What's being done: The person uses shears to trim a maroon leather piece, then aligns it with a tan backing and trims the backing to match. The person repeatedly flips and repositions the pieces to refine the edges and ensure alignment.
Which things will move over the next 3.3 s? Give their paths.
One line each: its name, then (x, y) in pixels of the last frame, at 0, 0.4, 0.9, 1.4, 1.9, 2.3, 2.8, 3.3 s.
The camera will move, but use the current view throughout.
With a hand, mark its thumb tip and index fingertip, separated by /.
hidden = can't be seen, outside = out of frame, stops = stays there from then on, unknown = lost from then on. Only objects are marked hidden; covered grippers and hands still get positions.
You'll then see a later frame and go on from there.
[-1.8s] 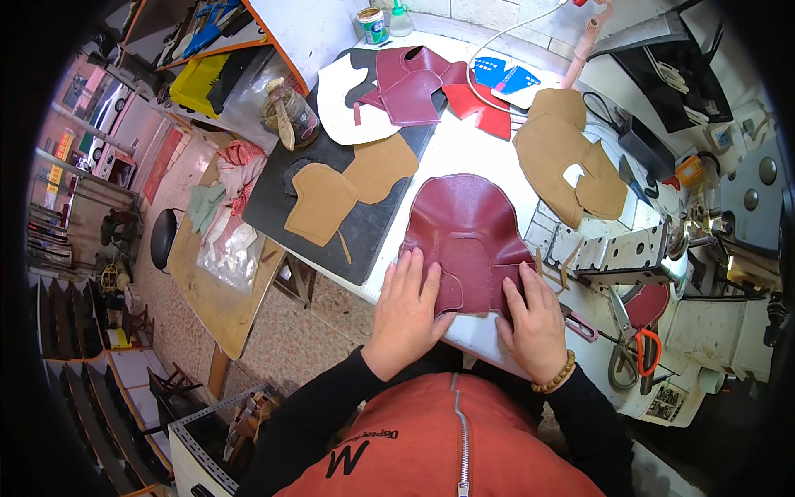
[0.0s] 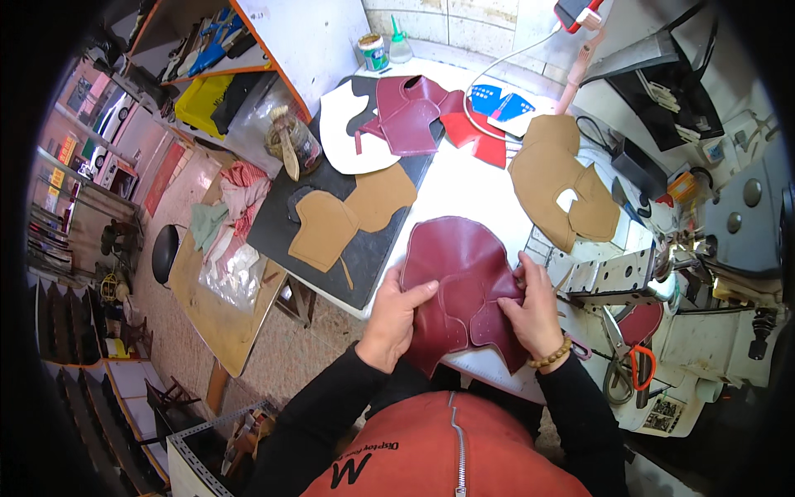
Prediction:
large maroon leather shoe upper: (460, 286) (474, 297) (469, 305) (471, 308) (464, 305) stops
left hand: (433, 282)/(422, 257) (413, 258)/(437, 242) (423, 318)/(452, 287) (420, 320)/(436, 276) (419, 318)/(421, 268) (413, 318)/(424, 276) (408, 323)/(434, 282) (404, 324)/(423, 279)
right hand: (503, 302)/(519, 258) (504, 330)/(489, 294) (509, 297)/(492, 284) (504, 340)/(494, 297) (496, 337)/(491, 297) (492, 344)/(485, 298) (497, 350)/(490, 292) (493, 350)/(483, 300)

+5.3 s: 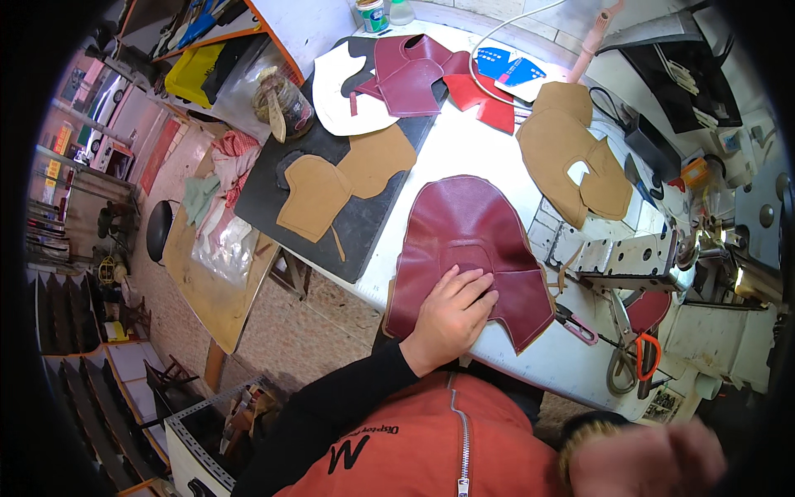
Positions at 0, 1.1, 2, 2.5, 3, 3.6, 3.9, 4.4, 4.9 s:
left hand: (486, 310)/(494, 293) (480, 312)/(490, 277) (474, 301)/(485, 273) (476, 297)/(495, 271) (451, 332)/(442, 276) (427, 301)/(433, 283) (400, 273)/(406, 267) (449, 318)/(451, 298) (469, 311)/(482, 283)

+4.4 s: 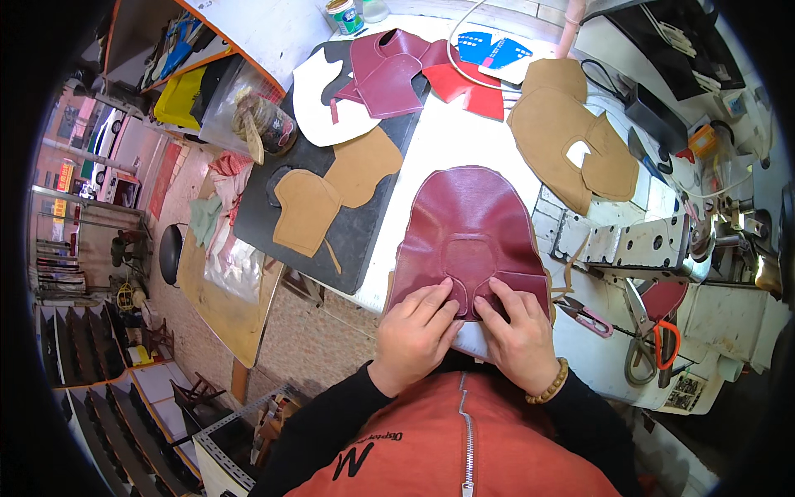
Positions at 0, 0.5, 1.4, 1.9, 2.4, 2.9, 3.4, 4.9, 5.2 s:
large maroon leather shoe upper: (470, 241) (470, 242) (469, 245) (469, 245) (469, 249) (469, 248) (469, 202) (484, 214) (470, 227)
left hand: (455, 321)/(455, 301) (475, 312)/(485, 282) (480, 356)/(483, 311) (464, 343)/(455, 291) (403, 324)/(409, 298) (413, 312)/(404, 274) (426, 285)/(422, 246) (499, 318)/(518, 259) (507, 318)/(516, 264)
right hand: (490, 324)/(481, 300) (500, 328)/(490, 308) (492, 344)/(489, 309) (492, 349)/(489, 316) (528, 350)/(527, 327) (502, 339)/(497, 307) (521, 250)/(509, 216) (684, 252)/(690, 245) (708, 255)/(707, 254)

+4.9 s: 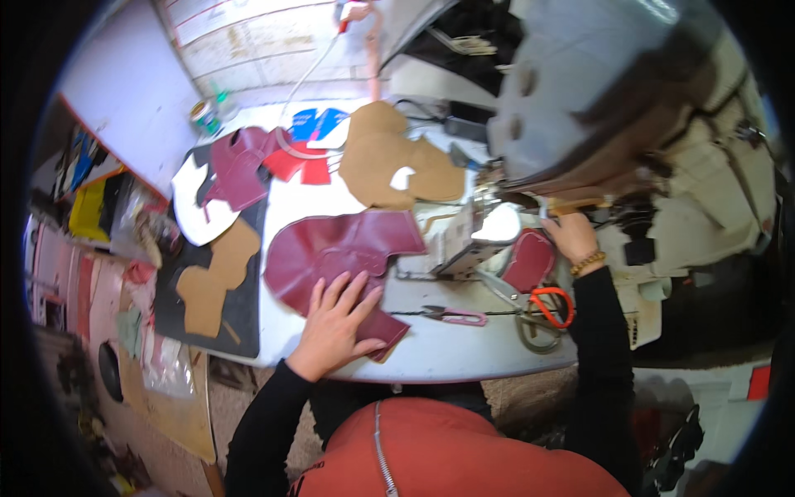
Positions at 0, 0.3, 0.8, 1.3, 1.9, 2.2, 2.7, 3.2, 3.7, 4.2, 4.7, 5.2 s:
large maroon leather shoe upper: (340, 263) (332, 278) (335, 278) (330, 287) stops
thin white tape roll: hidden (565, 208) (458, 346) (427, 362) (427, 368) (419, 377) (414, 378) (423, 373) (422, 377) (440, 365) (445, 359) (449, 355)
left hand: (382, 343)/(377, 290) (390, 342)/(377, 295) (410, 361)/(413, 318) (405, 367)/(400, 335) (405, 382)/(402, 379) (401, 383)/(394, 371) (389, 377)/(384, 370) (374, 363)/(376, 350) (381, 368)/(379, 357) (385, 369)/(383, 362) (391, 362)/(391, 354) (395, 361)/(401, 348)
right hand: (548, 223)/(553, 214) (568, 214)/(568, 213) (487, 317)/(479, 325) (456, 328)/(447, 339) (413, 401)/(404, 378) (425, 389)/(417, 374) (420, 382)/(413, 372) (399, 365)/(404, 355) (390, 370)/(402, 355) (409, 356)/(420, 346) (413, 343)/(424, 335) (418, 337)/(431, 330)

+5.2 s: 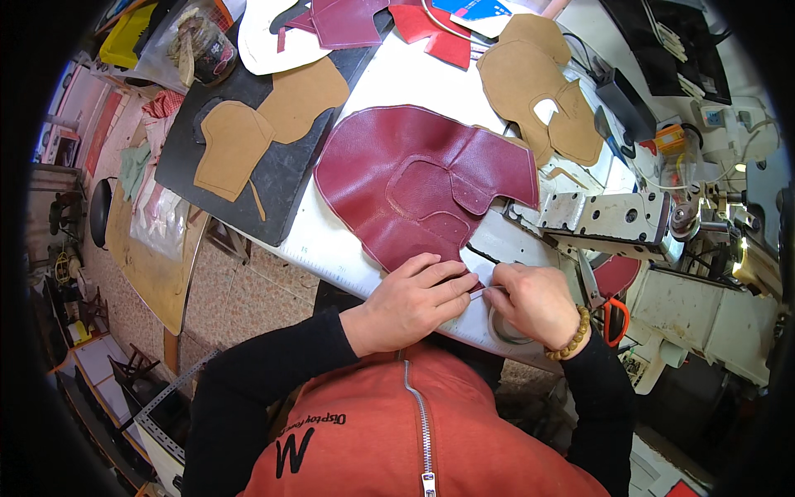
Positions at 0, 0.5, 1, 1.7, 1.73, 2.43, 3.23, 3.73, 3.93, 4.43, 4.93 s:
large maroon leather shoe upper: (419, 186) (418, 186) (418, 186) (405, 172) (403, 176) (385, 169) (389, 193) stops
thin white tape roll: (511, 327) (510, 325) (508, 329) (508, 348) (506, 348) (504, 345) (470, 346) (459, 334) (461, 335) (456, 340) (472, 337)
left hand: (451, 309)/(465, 297) (448, 311)/(471, 297) (454, 321)/(469, 292) (387, 289)/(406, 270) (388, 283)/(406, 262) (407, 243)/(419, 230) (414, 292)/(414, 285) (412, 291)/(417, 282) (410, 290)/(417, 280) (418, 297)/(418, 280) (425, 299)/(426, 286)
right hand: (487, 292)/(502, 289) (490, 287)/(503, 287) (485, 297)/(496, 297) (517, 325)/(519, 330) (517, 323)/(518, 328) (513, 313)/(511, 315) (462, 323)/(467, 320) (430, 305)/(435, 295) (430, 303)/(438, 292) (418, 308)/(438, 297) (437, 305)/(460, 299)

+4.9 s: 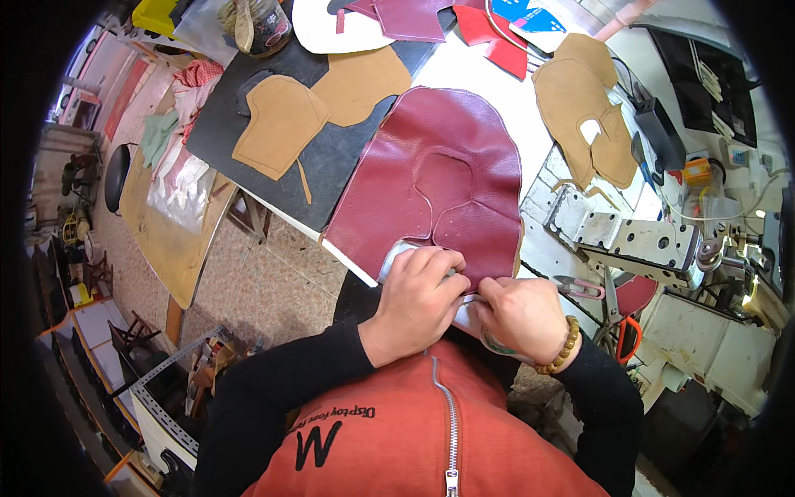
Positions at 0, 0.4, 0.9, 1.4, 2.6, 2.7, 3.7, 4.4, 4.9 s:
large maroon leather shoe upper: (439, 185) (438, 185) (440, 186) (437, 185) (437, 188) (438, 188) (443, 173) (482, 168) (483, 183)
thin white tape roll: (501, 340) (510, 336) (532, 322) (534, 320) (624, 337) (635, 327) hidden (692, 279) (692, 279)
left hand: (459, 299)/(463, 286) (458, 300)/(464, 291) (460, 303)/(468, 295) (462, 307)/(480, 291) (460, 305)/(493, 280) (457, 308)/(486, 285) (352, 268)/(381, 247) (516, 272)/(518, 263) (540, 280)/(547, 263)
right hand: (470, 306)/(492, 302) (483, 301)/(503, 300) (508, 289)/(522, 286) (512, 285)/(527, 286) (603, 318)/(610, 319) (635, 305)/(645, 296) (474, 287)/(465, 261) (506, 296)/(512, 263) (524, 298)/(520, 287)

